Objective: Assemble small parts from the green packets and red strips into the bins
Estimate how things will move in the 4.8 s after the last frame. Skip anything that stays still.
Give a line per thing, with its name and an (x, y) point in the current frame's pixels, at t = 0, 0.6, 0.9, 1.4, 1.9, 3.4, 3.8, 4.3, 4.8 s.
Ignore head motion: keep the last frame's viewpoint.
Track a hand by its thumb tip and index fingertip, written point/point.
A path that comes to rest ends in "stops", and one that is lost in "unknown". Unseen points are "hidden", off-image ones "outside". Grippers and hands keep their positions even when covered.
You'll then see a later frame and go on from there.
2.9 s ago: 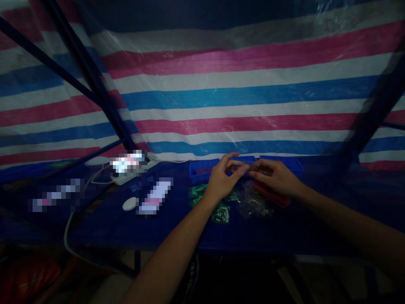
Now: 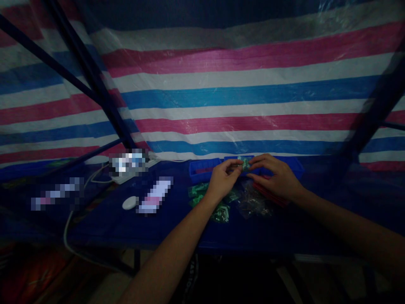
small green plastic packet: (244, 164) (244, 168) (245, 166) (246, 169) (247, 169) (247, 165) (274, 149) (260, 153) hidden
left hand: (242, 167)/(244, 163) (247, 172)/(250, 166) (246, 169)/(248, 166) (249, 174)/(247, 162) (244, 168)/(251, 162) (247, 169)/(246, 163) (249, 189)/(251, 181) (243, 184)/(249, 183) (241, 170)/(246, 167)
right hand: (251, 176)/(250, 170) (253, 169)/(249, 162) (252, 170)/(249, 162) (252, 172)/(250, 165) (254, 171)/(251, 168) (254, 168)/(253, 162) (277, 151)/(272, 148) (268, 155)/(263, 152) (256, 169)/(253, 162)

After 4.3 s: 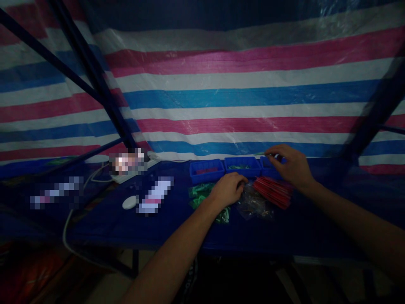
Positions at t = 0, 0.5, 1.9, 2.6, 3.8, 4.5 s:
small green plastic packet: (261, 155) hidden hidden hidden hidden (235, 165)
left hand: (243, 185)/(250, 184) (242, 172)/(246, 168) (248, 178)/(249, 166) (246, 175)/(244, 171) (248, 173)/(252, 167) (240, 169)/(247, 168)
right hand: (269, 157)/(263, 153) (256, 170)/(253, 163) (252, 175)/(252, 174) (250, 177)/(249, 168) (252, 174)/(250, 159) (250, 183)/(244, 181)

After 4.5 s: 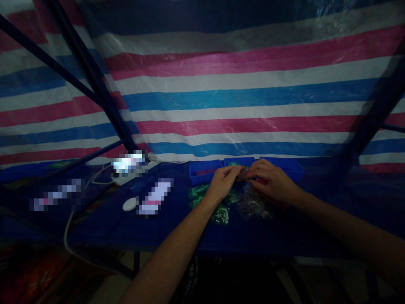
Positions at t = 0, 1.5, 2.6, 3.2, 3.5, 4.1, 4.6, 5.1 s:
small clear plastic packet: (244, 175) (267, 158) hidden hidden hidden hidden hidden hidden
small clear plastic packet: hidden hidden (248, 181) (247, 171) stops
left hand: (240, 169)/(247, 168) (247, 190)/(247, 179) (242, 181)/(247, 180) (245, 172)/(244, 167) (245, 171)/(242, 161) (249, 179)/(251, 172) (244, 171)/(247, 170) (245, 172)/(247, 167)
right hand: (250, 183)/(243, 182) (270, 161)/(267, 158) (264, 164)/(262, 163) (253, 174)/(250, 164) (253, 172)/(253, 164) (250, 175)/(253, 169) (252, 170)/(251, 161) (252, 174)/(249, 172)

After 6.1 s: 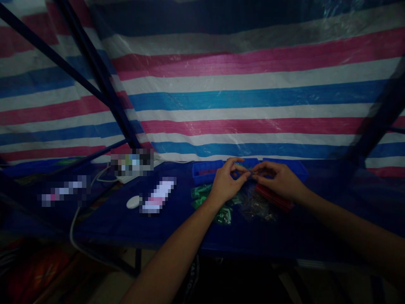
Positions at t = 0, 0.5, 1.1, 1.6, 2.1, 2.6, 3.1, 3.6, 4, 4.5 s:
small clear plastic packet: (251, 172) (252, 166) (269, 169) hidden hidden hidden hidden hidden hidden hidden
small green plastic packet: hidden hidden hidden hidden (248, 180) (253, 169) (252, 167) (251, 169) (254, 165) (248, 169)
left hand: (250, 174)/(246, 162) (248, 169)/(243, 160) (247, 192)/(252, 184) (242, 185)/(244, 178) (248, 171)/(249, 170) (251, 175)/(250, 167) (258, 182)/(256, 169) (250, 174)/(249, 178) (256, 179)/(255, 168) (249, 172)/(249, 169)
right hand: (253, 177)/(252, 173) (259, 169)/(257, 168) (271, 170)/(275, 171) (269, 165)/(268, 165) (249, 188)/(245, 179) (255, 175)/(254, 172) (255, 172)/(256, 168) (255, 175)/(253, 167) (256, 170)/(258, 167) (257, 169)/(259, 160)

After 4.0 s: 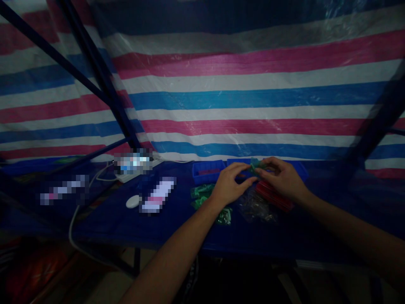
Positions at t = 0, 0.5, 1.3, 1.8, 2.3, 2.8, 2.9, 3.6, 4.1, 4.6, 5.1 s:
small green plastic packet: (254, 165) (249, 170) (249, 171) (247, 169) (250, 169) (255, 168) (254, 166) (247, 169) (252, 167) (245, 170) (250, 159)
left hand: (256, 179)/(256, 168) (249, 172)/(250, 169) (256, 180)/(257, 169) (248, 172)/(249, 164) (250, 173)/(245, 166) (253, 176)/(251, 170) (257, 180)/(254, 170) (248, 172)/(247, 168) (250, 174)/(245, 165) (249, 174)/(251, 175) (243, 172)/(235, 153)
right hand: (256, 170)/(258, 167) (257, 169)/(259, 160) (255, 172)/(253, 168) (256, 171)/(256, 162) (255, 175)/(255, 167) (257, 170)/(260, 167) (256, 171)/(258, 168) (256, 172)/(255, 163) (257, 169)/(261, 166) (256, 172)/(252, 169) (257, 171)/(253, 160)

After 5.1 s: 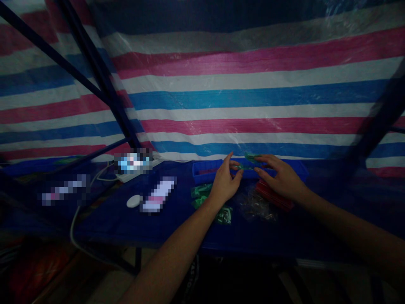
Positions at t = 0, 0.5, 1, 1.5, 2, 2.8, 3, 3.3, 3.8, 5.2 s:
small green plastic packet: (250, 159) (247, 167) (247, 167) hidden hidden hidden hidden hidden hidden hidden
small red plastic bag: hidden hidden (268, 181) (262, 176) (252, 169) (250, 163) (252, 163) (257, 165) (250, 169) (250, 166)
left hand: (243, 171)/(235, 153) (241, 172)/(240, 159) (243, 173)/(242, 159) (261, 186)/(260, 165) (247, 170)/(249, 167) (251, 173)/(252, 167) (253, 174)/(251, 168) (254, 179)/(251, 168) (245, 166)/(235, 157) (251, 174)/(253, 161)
right hand: (257, 171)/(252, 159) (256, 180)/(253, 172) (264, 176)/(259, 174) (263, 171)/(259, 165) (255, 176)/(252, 167) (257, 169)/(257, 168) (257, 170)/(258, 167) (259, 169)/(259, 161) (256, 173)/(255, 163) (257, 171)/(252, 163)

